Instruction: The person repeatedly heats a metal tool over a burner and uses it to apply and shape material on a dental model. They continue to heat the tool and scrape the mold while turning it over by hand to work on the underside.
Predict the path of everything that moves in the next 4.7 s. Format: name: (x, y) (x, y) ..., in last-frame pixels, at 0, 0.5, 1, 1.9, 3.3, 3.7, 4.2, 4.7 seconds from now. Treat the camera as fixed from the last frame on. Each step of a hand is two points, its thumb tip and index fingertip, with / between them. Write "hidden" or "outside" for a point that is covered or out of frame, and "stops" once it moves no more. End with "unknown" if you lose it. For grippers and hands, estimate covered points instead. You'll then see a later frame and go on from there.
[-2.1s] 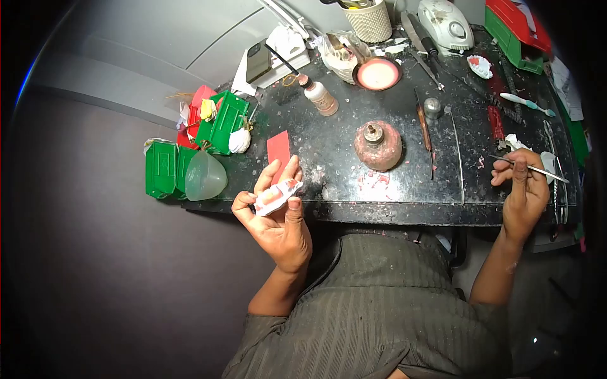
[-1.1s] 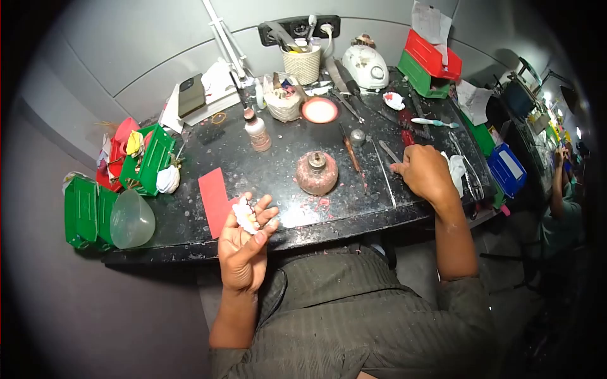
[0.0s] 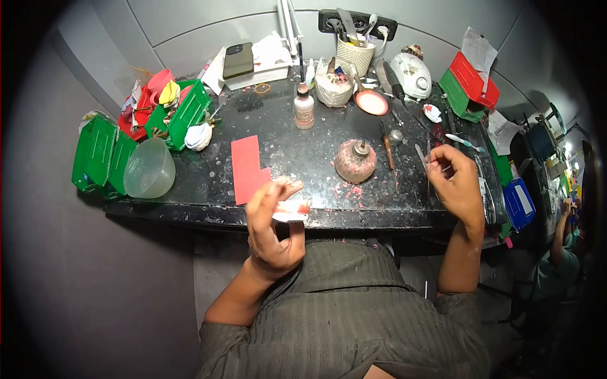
white dental model with pink wax: (291, 209) (300, 165) (306, 169) (308, 166) (290, 157) (292, 155) (296, 158) (310, 163)
thin double-ended metal wax spatula: (429, 175) (417, 126) (414, 136) (416, 137) (426, 117) (416, 113) (415, 115) (415, 134)
left hand: (298, 208)/(280, 190) (326, 173)/(302, 128) (326, 183)/(296, 131) (309, 171)/(303, 142) (265, 150)/(309, 146) (267, 150)/(306, 144) (272, 155)/(301, 142) (306, 170)/(305, 145)
right hand: (432, 166)/(433, 164) (423, 126)/(421, 118) (421, 133)/(416, 129) (428, 131)/(417, 131) (442, 118)/(430, 112) (426, 110)/(416, 109) (424, 111)/(414, 110) (430, 130)/(418, 128)

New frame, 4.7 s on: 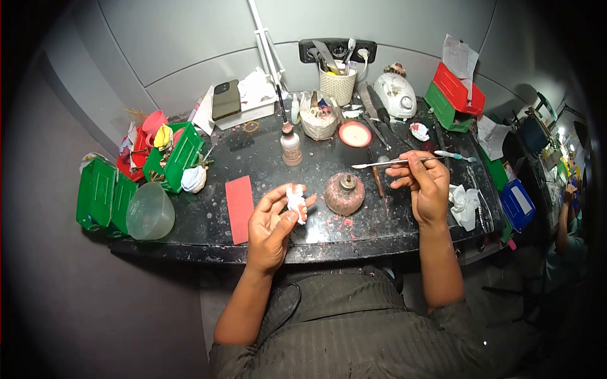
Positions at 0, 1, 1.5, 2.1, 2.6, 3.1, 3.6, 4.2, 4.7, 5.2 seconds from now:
white dental model with pink wax: (297, 203) (315, 214) (316, 215) (316, 216) (317, 217) (317, 218) (318, 219) (323, 238) (328, 288) (310, 186)
thin double-ended metal wax spatula: (399, 161) (381, 191) (380, 190) (377, 191) (379, 192) (376, 195) (376, 195) (403, 169) (409, 168) (436, 181)
left hand: (293, 211)/(292, 186) (319, 231)/(311, 198) stops
right hand: (413, 155)/(402, 155) (393, 184)/(381, 183) (388, 184)/(377, 184) (385, 187)/(375, 186) (389, 187)/(378, 186) (388, 191)/(377, 188) (385, 190)/(375, 187) (418, 164)/(407, 162) (427, 163)/(417, 160) (454, 181)/(443, 173)

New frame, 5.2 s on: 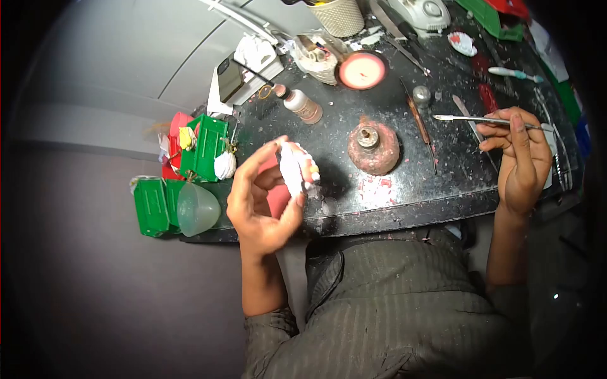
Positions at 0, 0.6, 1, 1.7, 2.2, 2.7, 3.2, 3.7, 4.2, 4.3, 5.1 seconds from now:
white dental model with pink wax: (298, 168) (316, 114) (338, 116) (315, 175) (311, 144) (331, 118) (338, 125) (286, 211) (282, 252) (284, 257) (309, 121)
thin double-ended metal wax spatula: (493, 120) (501, 153) (496, 155) (499, 151) (495, 149) (497, 155) (497, 156) (495, 150) (494, 144) (492, 144) (499, 152)
left hand: (302, 188)/(275, 143) (304, 134)/(311, 90) (322, 133)/(336, 94) (303, 204)/(299, 152) (289, 149)/(303, 128) (324, 117)/(326, 108) (332, 126)/(330, 103) (211, 219)/(288, 172) (206, 248)/(293, 215) (210, 246)/(293, 214) (260, 102)/(316, 100)
right hand: (519, 121)/(501, 108) (525, 151)/(512, 136) (520, 152)/(509, 139) (520, 148)/(506, 136) (517, 146)/(506, 134) (517, 149)/(506, 141) (516, 149)/(505, 141) (512, 146)/(504, 139) stops

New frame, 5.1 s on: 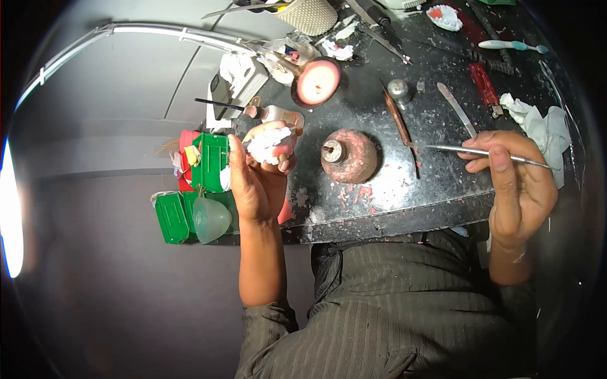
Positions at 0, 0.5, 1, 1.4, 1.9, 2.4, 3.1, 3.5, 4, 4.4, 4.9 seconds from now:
white dental model with pink wax: (271, 145) (294, 138) (247, 185) (261, 251) (254, 283) (257, 275) (286, 219) (273, 253) (270, 276) (268, 286) (284, 245)
flat-handled metal scalpel: (463, 117) (463, 117) (463, 117) (463, 117) (463, 117) (463, 117) (463, 117) (471, 125) (493, 95) (520, 148) (398, 244)
thin double-ended metal wax spatula: (488, 153) (489, 150) (476, 154) (428, 191) (420, 199) (415, 196) (399, 190) (353, 199) stops
left hand: (223, 138)/(275, 122) (242, 128)/(296, 118) (206, 188)/(256, 163) (225, 229)/(271, 231) (217, 245)/(267, 269) (220, 242)/(271, 264) (263, 228)/(283, 205) (266, 274)/(267, 239) (270, 299)/(256, 263) (268, 309)/(254, 270) (301, 262)/(255, 227)
right hand: (498, 148)/(486, 139) (500, 154)/(486, 138) (497, 149)/(486, 141) (497, 147)/(481, 137) (495, 146)/(480, 136) (496, 146)/(481, 133) (431, 140)/(456, 160) (483, 160)/(487, 150) (498, 152)/(503, 150) (447, 192)/(452, 174) (331, 249)/(326, 234)

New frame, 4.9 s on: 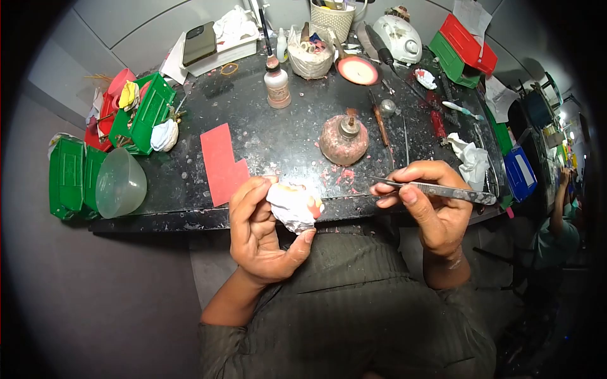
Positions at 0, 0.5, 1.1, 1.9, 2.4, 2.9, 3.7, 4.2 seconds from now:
white dental model with pink wax: (295, 206) (293, 215) (297, 222) (297, 228) (296, 206) stops
flat-handled metal scalpel: (434, 189) (386, 222) (385, 236) (381, 240) (430, 196) (379, 223) (376, 232) (375, 235)
left hand: (307, 231)/(258, 178) (315, 223)/(259, 222) (278, 214)/(309, 181) (275, 217)/(314, 190) (281, 212)/(294, 167) (295, 222)/(290, 165) stops
right hand: (404, 187)/(400, 173) (344, 221)/(340, 208) (343, 241)/(340, 229) (335, 246)/(332, 234) (403, 195)/(391, 182) (334, 219)/(331, 210) (329, 228)/(325, 218) (330, 225)/(323, 217)

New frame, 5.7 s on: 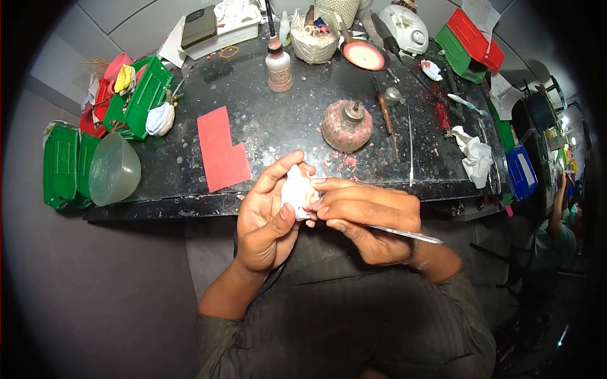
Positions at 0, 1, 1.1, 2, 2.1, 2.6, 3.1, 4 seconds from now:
flat-handled metal scalpel: (381, 227) (385, 223) (383, 220) (434, 202) (404, 217) (384, 228) stops
right hand: (330, 217)/(327, 207) (334, 218)/(332, 208) (334, 212)/(331, 201) (386, 214)/(376, 204) (357, 221)/(354, 197) (334, 222)/(331, 209) (335, 219)/(331, 207) (335, 216)/(329, 205)

